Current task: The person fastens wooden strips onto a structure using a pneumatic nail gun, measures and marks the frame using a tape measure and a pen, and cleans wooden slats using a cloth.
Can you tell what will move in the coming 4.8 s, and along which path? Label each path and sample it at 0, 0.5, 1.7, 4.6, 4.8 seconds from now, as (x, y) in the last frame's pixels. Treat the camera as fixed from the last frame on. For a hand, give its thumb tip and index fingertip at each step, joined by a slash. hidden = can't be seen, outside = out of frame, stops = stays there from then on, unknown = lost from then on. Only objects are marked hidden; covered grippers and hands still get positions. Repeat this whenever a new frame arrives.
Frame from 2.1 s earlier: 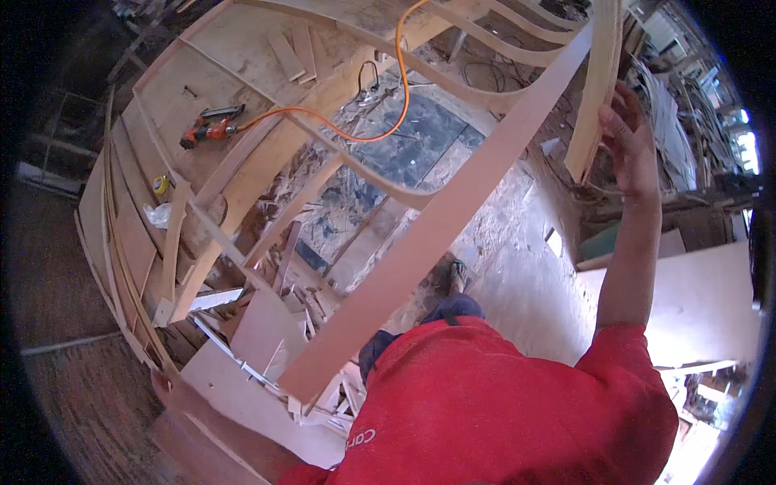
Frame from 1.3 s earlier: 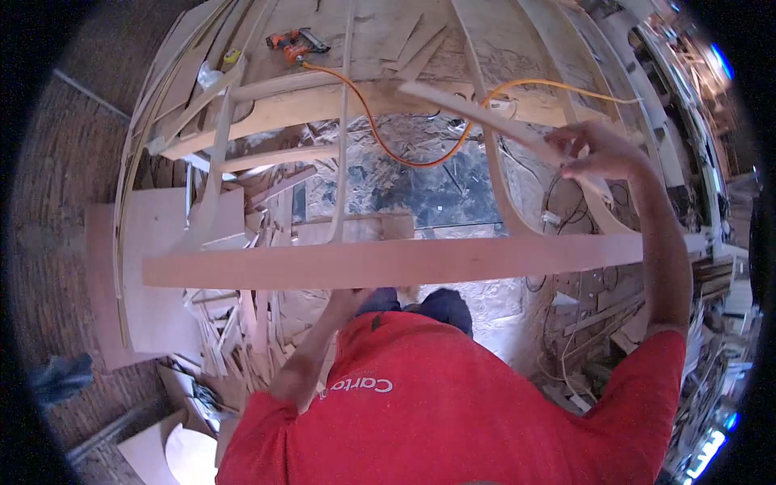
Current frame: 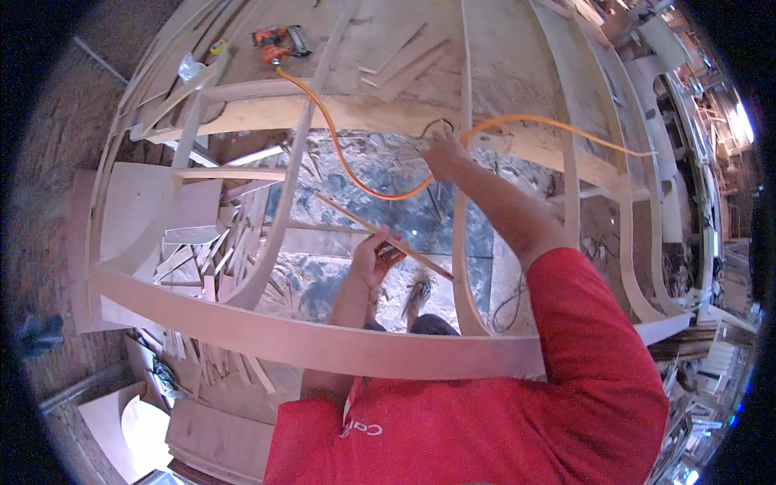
short curved wooden strip: (383, 235) (357, 229) (351, 184) hidden (365, 242)
orange pneumatic nail gun: (279, 44) (279, 44) (262, 44) hidden (411, 203)
orange air hose: (412, 193) (440, 202) (444, 245) hidden (620, 166)
left hand: (384, 228)/(390, 233) (376, 236)/(376, 228) (370, 192)/(377, 184) unknown
right hand: (440, 168)/(434, 155) (479, 189)/(485, 174) (501, 301)/(507, 290) unknown

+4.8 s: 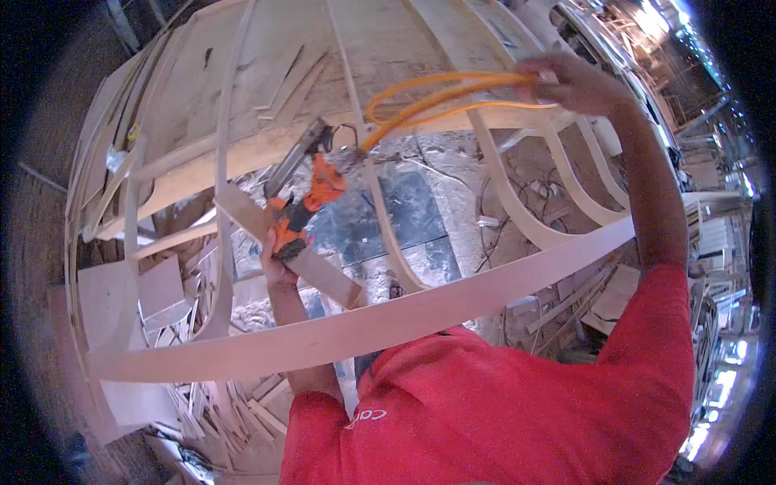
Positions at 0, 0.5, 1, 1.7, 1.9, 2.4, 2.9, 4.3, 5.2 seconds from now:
short curved wooden strip: (295, 255) (290, 237) (294, 232) (294, 255) (301, 246) (313, 219) (295, 223) (307, 280) (290, 219)
orange pneumatic nail gun: (303, 200) (319, 189) (338, 207) (316, 205) (330, 197) (369, 210) (439, 210) (432, 256) (461, 239)
orange air hose: (473, 82) (441, 121) (448, 131) (442, 160) (461, 146) (475, 145) (509, 139) (450, 216) (442, 229)
left hand: (268, 233)/(280, 218) (286, 213)/(293, 199) (313, 221)/(311, 201) (288, 231)/(289, 216) (305, 221)/(301, 206) (343, 222)/(334, 204) (321, 242)/(314, 240) (315, 289)/(308, 285) (305, 225)/(303, 215)
right hand: (518, 94)/(514, 78) (373, 200)/(359, 196) (375, 212)/(365, 199) (471, 343)/(471, 339) (450, 283)/(448, 267) (396, 226)/(392, 203) (441, 235)/(449, 225) (427, 264)/(429, 265) (430, 250)/(439, 252)

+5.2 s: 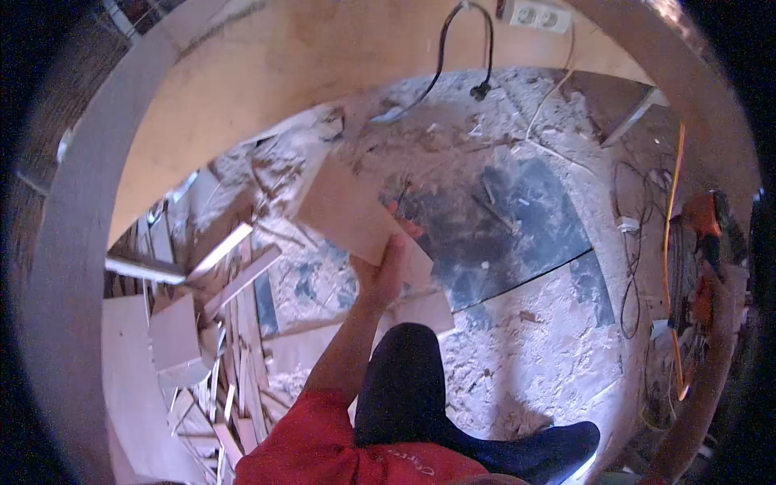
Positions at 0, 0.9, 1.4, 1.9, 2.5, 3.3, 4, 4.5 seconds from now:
short curved wooden strip: (358, 221) hidden hidden outside outside outside outside outside
orange pneumatic nail gun: (706, 249) (675, 404) (640, 465) (635, 405) (623, 434) (650, 396) (699, 315) (753, 228)
orange air hose: (669, 230) (672, 142) (687, 208) (679, 190) (680, 206) (666, 186) (695, 159) hidden
left hand: (403, 235)/(393, 211) outside outside outside outside outside outside unknown
right hand: (657, 277)/(659, 279) (638, 383)/(651, 374) (634, 446)/(649, 435) (626, 432)/(645, 418) (613, 453)/(633, 440) (635, 410)/(648, 409) (698, 328)/(693, 349) unknown

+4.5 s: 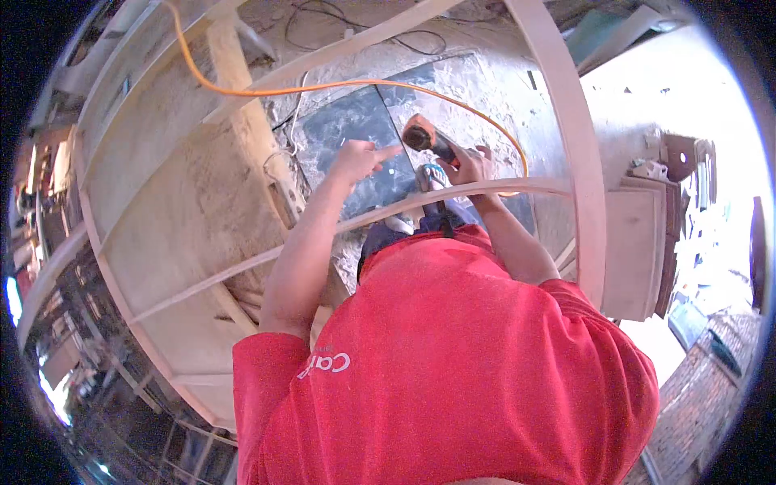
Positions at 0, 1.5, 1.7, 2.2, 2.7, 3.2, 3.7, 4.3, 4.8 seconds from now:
short curved wooden strip: (236, 313) (236, 313) (236, 313) (248, 327) (235, 358) (303, 348) (312, 342) (282, 325) (321, 315)
orange pneumatic nail gun: (439, 145) (266, 202) (260, 190) (288, 192) (277, 183) (277, 176) (290, 165) (288, 171) (286, 180)
orange air hose: (364, 82) (224, 157) (216, 148) (199, 164) (202, 160) (208, 149) (214, 149) (200, 156) (205, 159)
left hand: (389, 143)/(378, 150) (241, 209)/(256, 199) (211, 291)/(221, 289) (249, 315)/(232, 323) (218, 357)/(212, 348) (309, 336)/(284, 342) (318, 328)/(293, 328) (286, 335)/(276, 330) (318, 313)/(306, 303)
right hand: (442, 163)/(450, 146) (291, 202)/(244, 182) (284, 197)/(258, 176) (298, 214)/(287, 178) (288, 199)/(277, 173) (288, 196)/(281, 166) (302, 181)/(293, 161) (297, 186)/(284, 166) (297, 194)/(285, 174)

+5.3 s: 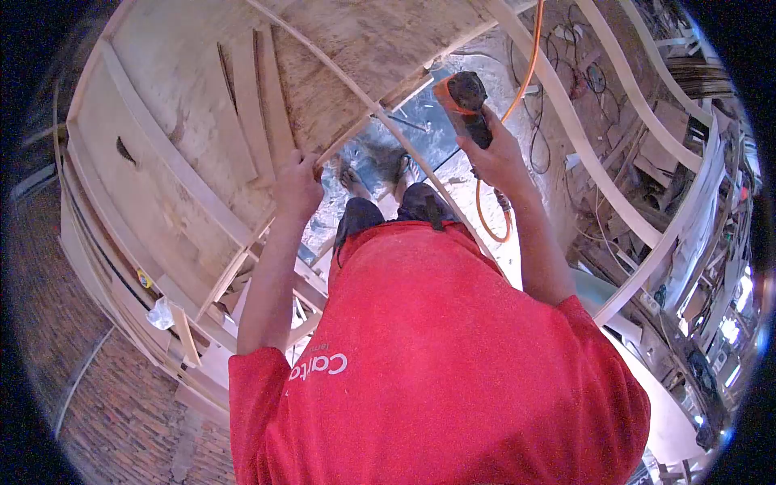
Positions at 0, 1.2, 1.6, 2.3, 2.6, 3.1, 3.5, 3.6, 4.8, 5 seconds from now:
orange pneumatic nail gun: (469, 115) (452, 103) (443, 104) (441, 101) (442, 102) (441, 99) (447, 101) (446, 101) (441, 102) (444, 112)
orange air hose: (531, 70) (519, 46) (518, 41) (517, 42) (519, 41) (518, 46) (516, 59) (517, 60) (520, 51) (523, 48)
left hand: (317, 171)/(318, 158) (326, 162)/(327, 147) (326, 162)/(327, 148) (327, 161)/(328, 149) (328, 161)/(328, 146) (328, 162)/(327, 147) (331, 160)/(329, 146) (332, 161)/(329, 147) stops
right hand: (464, 138)/(482, 108) (440, 96)/(446, 103) (432, 90)/(435, 103) (430, 87)/(434, 102) (429, 85)/(435, 102) (429, 89)/(435, 102) (431, 89)/(440, 105) (430, 90)/(440, 105) (426, 90)/(431, 106) (432, 94)/(436, 109)

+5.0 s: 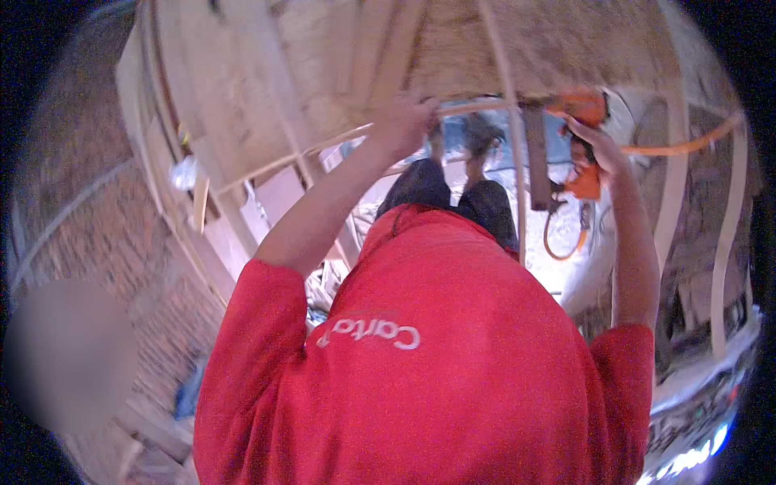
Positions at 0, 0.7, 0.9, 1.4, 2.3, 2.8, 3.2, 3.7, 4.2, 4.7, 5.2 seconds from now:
short curved wooden strip: (406, 118) (422, 108) (420, 106) (411, 107) (408, 110) (409, 110) (410, 110) (414, 110) (398, 116) stops
orange pneumatic nail gun: (570, 143) (583, 151) (569, 140) (582, 139) (585, 139) (584, 138) (583, 139) (622, 104) (524, 8) (463, 26) (463, 26)
orange air hose: (679, 148) (682, 160) (690, 144) (679, 166) (677, 163) (676, 161) (678, 163) (728, 161) (666, 164) (558, 143) (558, 143)
left hand: (426, 122)/(435, 107) (434, 119)/(446, 109) (420, 118)/(433, 104) (430, 118)/(436, 103) (435, 116)/(436, 105) (433, 116)/(435, 103) (433, 118)/(435, 105) (432, 126)/(431, 108) (284, 194)/(291, 200) (303, 164)/(320, 155) (306, 160)/(318, 151)
right hand: (570, 119)/(564, 134) (578, 123)/(574, 135) (567, 114)/(560, 130) (571, 117)/(567, 136) (575, 117)/(568, 136) (575, 117)/(570, 135) (571, 117)/(567, 135) (623, 101)/(607, 84) (501, 13)/outside (383, 145)/(378, 120) (384, 131)/(387, 122)

